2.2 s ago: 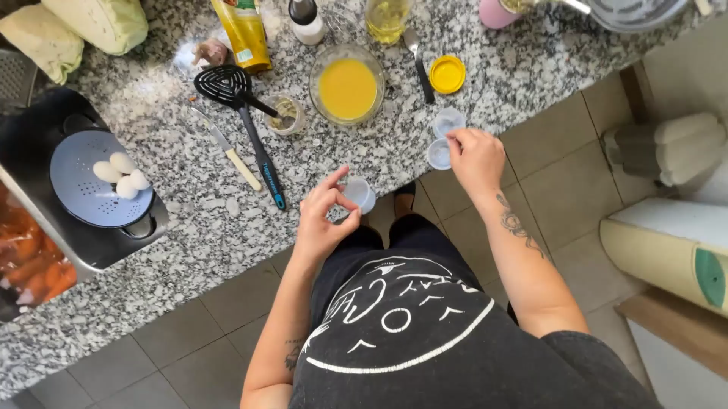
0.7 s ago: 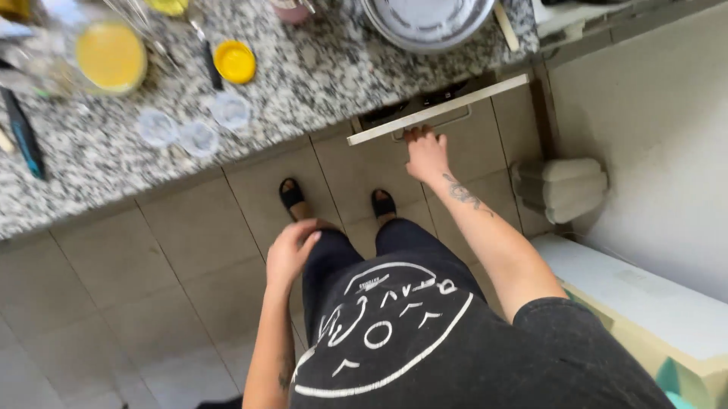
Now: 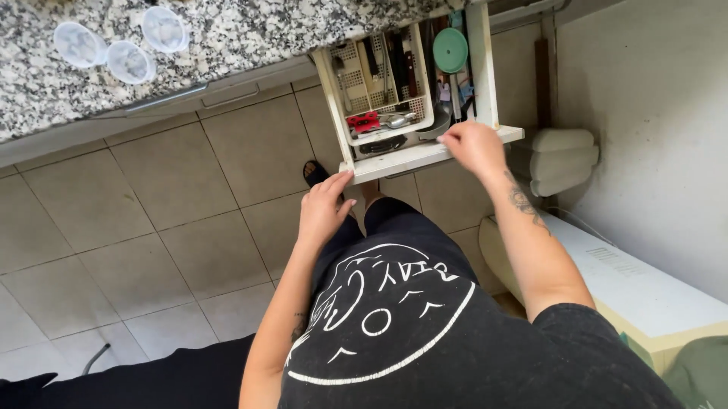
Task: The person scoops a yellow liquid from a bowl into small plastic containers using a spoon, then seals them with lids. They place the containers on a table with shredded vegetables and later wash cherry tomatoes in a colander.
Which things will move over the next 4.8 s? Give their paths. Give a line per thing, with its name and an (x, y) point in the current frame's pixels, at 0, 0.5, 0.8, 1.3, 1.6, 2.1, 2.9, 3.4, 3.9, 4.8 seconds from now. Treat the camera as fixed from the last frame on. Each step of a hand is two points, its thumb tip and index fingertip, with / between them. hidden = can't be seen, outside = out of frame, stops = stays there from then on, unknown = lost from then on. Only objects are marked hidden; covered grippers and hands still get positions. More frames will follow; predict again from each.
small clear plastic cup: (78, 44) (78, 44) (78, 44) (78, 44) (78, 44) (78, 44) (78, 44) (78, 44) (78, 44) (2, 48)
white cutlery drawer: (412, 97) (414, 114) (415, 106) (412, 111) (400, 77) (307, 102) hidden hidden hidden hidden
small black plastic spoon: hidden hidden hidden (375, 100) (375, 106) (296, 145) outside outside outside outside
left hand: (352, 203)/(351, 174) (358, 223)/(362, 208) (355, 225)/(359, 206) (354, 196)/(354, 201) (325, 137)/(323, 121) (306, 166)/(290, 141) outside/(6, 94) outside (35, 79)/outside outside
right hand: (443, 140)/(445, 141) (404, 147)/(408, 148) (356, 81)/(363, 83) (389, 108)/(392, 109) (386, 120)/(389, 116) (310, 143)/(314, 131) outside outside outside outside

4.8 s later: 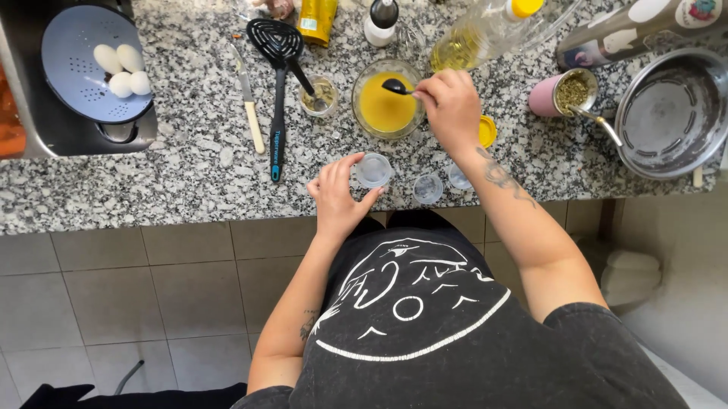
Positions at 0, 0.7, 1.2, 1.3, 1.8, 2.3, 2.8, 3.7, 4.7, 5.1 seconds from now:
small clear plastic cup: (373, 170) (345, 162) (346, 141) (352, 130) (399, 98) (390, 101) (341, 117) (337, 118) (378, 101) (367, 101)
small black plastic spoon: (402, 89) (390, 116) (392, 104) (398, 101) (415, 92) (396, 101) (404, 87) (391, 105) (387, 99) (402, 77)
left hand: (382, 189)/(362, 158) (354, 183)/(325, 151) (358, 162)/(326, 129) (363, 152)/(332, 116) (404, 120)/(382, 80) (397, 124)/(373, 84) (354, 138)/(320, 105) (351, 137)/(317, 105) (389, 125)/(360, 84) (378, 122)/(349, 83)
right hand: (415, 89)/(419, 91) (400, 113)/(402, 113) (407, 103)/(406, 103) (414, 97)/(413, 99) (430, 91)/(432, 89) (427, 108)/(414, 106) (416, 86)/(419, 86) (403, 101)/(405, 106) (404, 103)/(412, 102) (424, 77)/(423, 80)

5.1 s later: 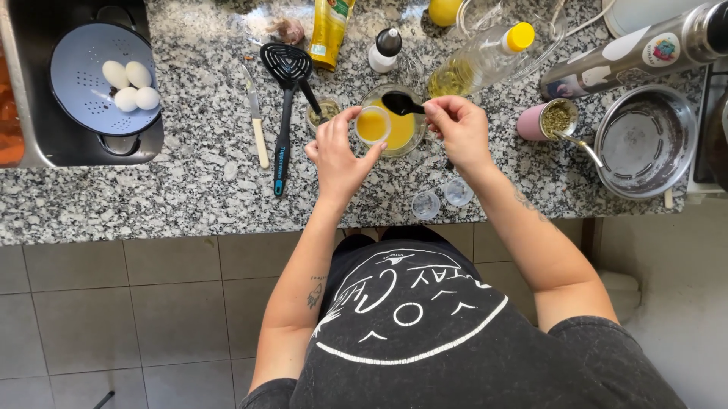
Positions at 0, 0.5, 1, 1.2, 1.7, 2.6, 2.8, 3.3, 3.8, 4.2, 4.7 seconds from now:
small clear plastic cup: (372, 125) (352, 132) (348, 132) (354, 133) (378, 131) (385, 152) (391, 165) (388, 186) stops
small clear plastic cup: (425, 204) (425, 204) (425, 204) (425, 204) (425, 204) (425, 204) (425, 204) (425, 204) (425, 204) (427, 203) (381, 175)
small black plastic spoon: (406, 105) (397, 131) (392, 132) (398, 128) (394, 125) (401, 144) (407, 150) (419, 131) (400, 123) (392, 137) (394, 126)
left hand: (383, 145)/(357, 109) (365, 151)/(336, 119) (363, 150)/(332, 118) (365, 152)/(338, 121) (386, 152)/(363, 116) (395, 168)/(370, 135) (403, 177)/(376, 152) (400, 199)/(377, 179) (440, 234)/(424, 194) (430, 225)/(424, 191) (388, 195)/(375, 157)
right hand: (426, 105)/(425, 108) (410, 128)/(417, 129) (405, 128)/(404, 133) (411, 125)/(412, 129) (412, 120)/(414, 124) (421, 140)/(420, 144) (427, 146)/(425, 150) (436, 132)/(436, 131) (419, 115)/(413, 119) (407, 134)/(403, 131) (411, 127)/(408, 123)

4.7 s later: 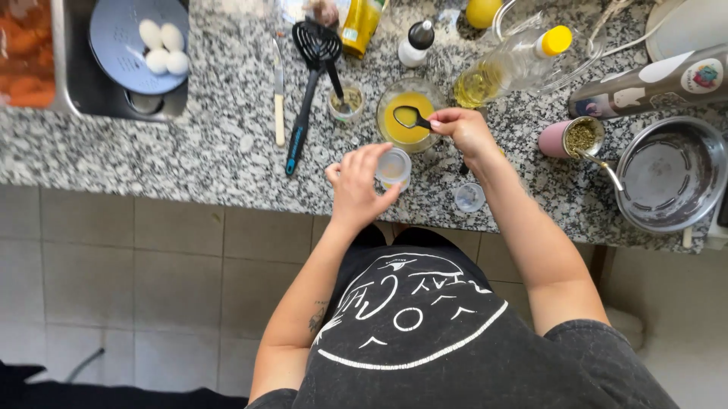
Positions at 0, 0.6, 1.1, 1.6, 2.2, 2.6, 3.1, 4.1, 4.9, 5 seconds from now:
small clear plastic cup: (392, 166) (404, 122) (413, 121) (385, 117) (369, 115) (371, 112) (403, 122) (380, 121) stops
small black plastic spoon: (413, 118) (432, 110) (424, 120) (428, 108) (406, 129) (415, 119) (429, 115) (422, 122) (418, 122) (426, 120)
left hand: (396, 186)/(389, 145) (408, 141)/(403, 100) (416, 143)/(412, 99) (393, 135)/(381, 94) (380, 133)/(363, 91) (383, 132)/(365, 88) (410, 140)/(403, 98) (389, 142)/(377, 100) stops
right hand: (430, 122)/(428, 117) (450, 119)/(451, 112) (443, 131)/(437, 126) (443, 117)/(444, 110) (424, 130)/(420, 126) (432, 124)/(430, 119) (446, 122)/(447, 114) (440, 126)/(436, 123) (433, 128)/(432, 122) (441, 124)/(439, 117)

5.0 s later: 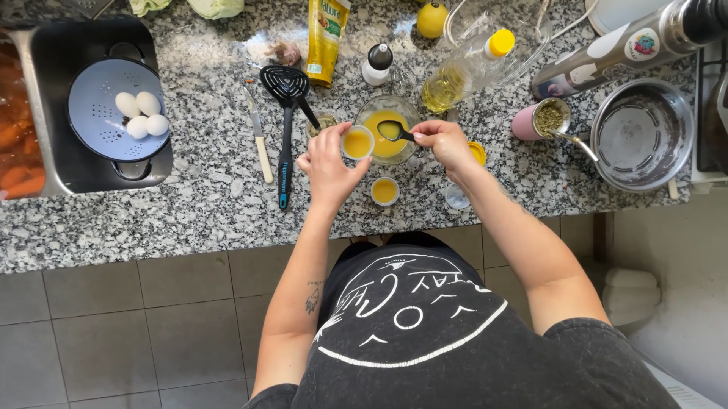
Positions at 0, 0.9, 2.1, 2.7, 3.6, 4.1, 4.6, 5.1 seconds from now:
small clear plastic cup: (357, 143) (395, 147) (428, 208) stops
small clear plastic cup: (457, 195) (457, 195) (457, 195) (465, 193) (336, 164) (353, 131) (389, 135) (391, 131)
small black plastic spoon: (398, 133) (404, 147) (413, 138) (410, 127) (386, 145) (402, 121) (406, 129) (401, 127)
left hand: (368, 160)/(348, 125) (403, 167)/(387, 130) (444, 217)/(419, 201) (469, 212)/(459, 183) (355, 179)/(319, 150) (364, 152)/(342, 114) (399, 150)/(385, 111) (399, 150)/(380, 111)
right hand: (413, 134)/(410, 128) (441, 156)/(420, 147) (429, 136)/(426, 134) (425, 120)/(422, 123) (401, 142)/(397, 139) (420, 125)/(417, 123) (429, 127)/(423, 124) (432, 130)/(419, 126)

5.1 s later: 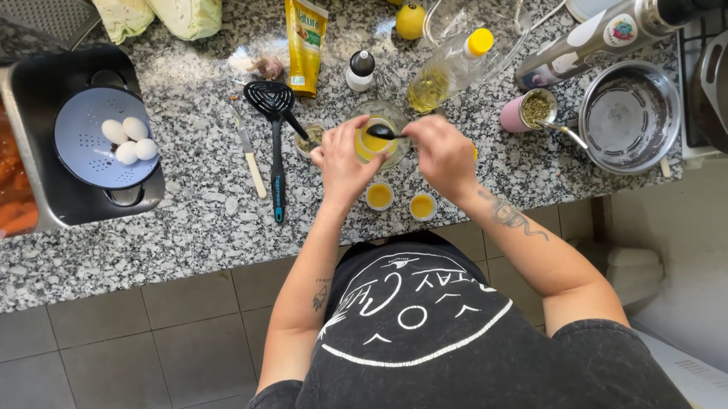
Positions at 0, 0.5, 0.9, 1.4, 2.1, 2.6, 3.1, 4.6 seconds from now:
small clear plastic cup: (378, 136) (331, 143) (327, 144) (334, 138) (376, 130) (375, 131) (332, 137) (369, 135)
small black plastic spoon: (387, 133) (380, 124) (378, 148) (384, 135) (393, 124) (387, 128) (380, 122) (394, 126)
left hand: (388, 155)/(365, 118) (346, 158)/(316, 128) (345, 160)/(312, 129) (351, 155)/(320, 124) (390, 147)/(367, 110) (388, 149)/(364, 112) (348, 154)/(317, 123) (382, 153)/(358, 117)
right hand: (418, 133)/(405, 130) (398, 123)/(395, 123) (391, 144)/(388, 142) (400, 136)/(396, 133) (413, 119)/(408, 121) (418, 127)/(407, 124) (398, 120)/(393, 120) (413, 127)/(410, 119)

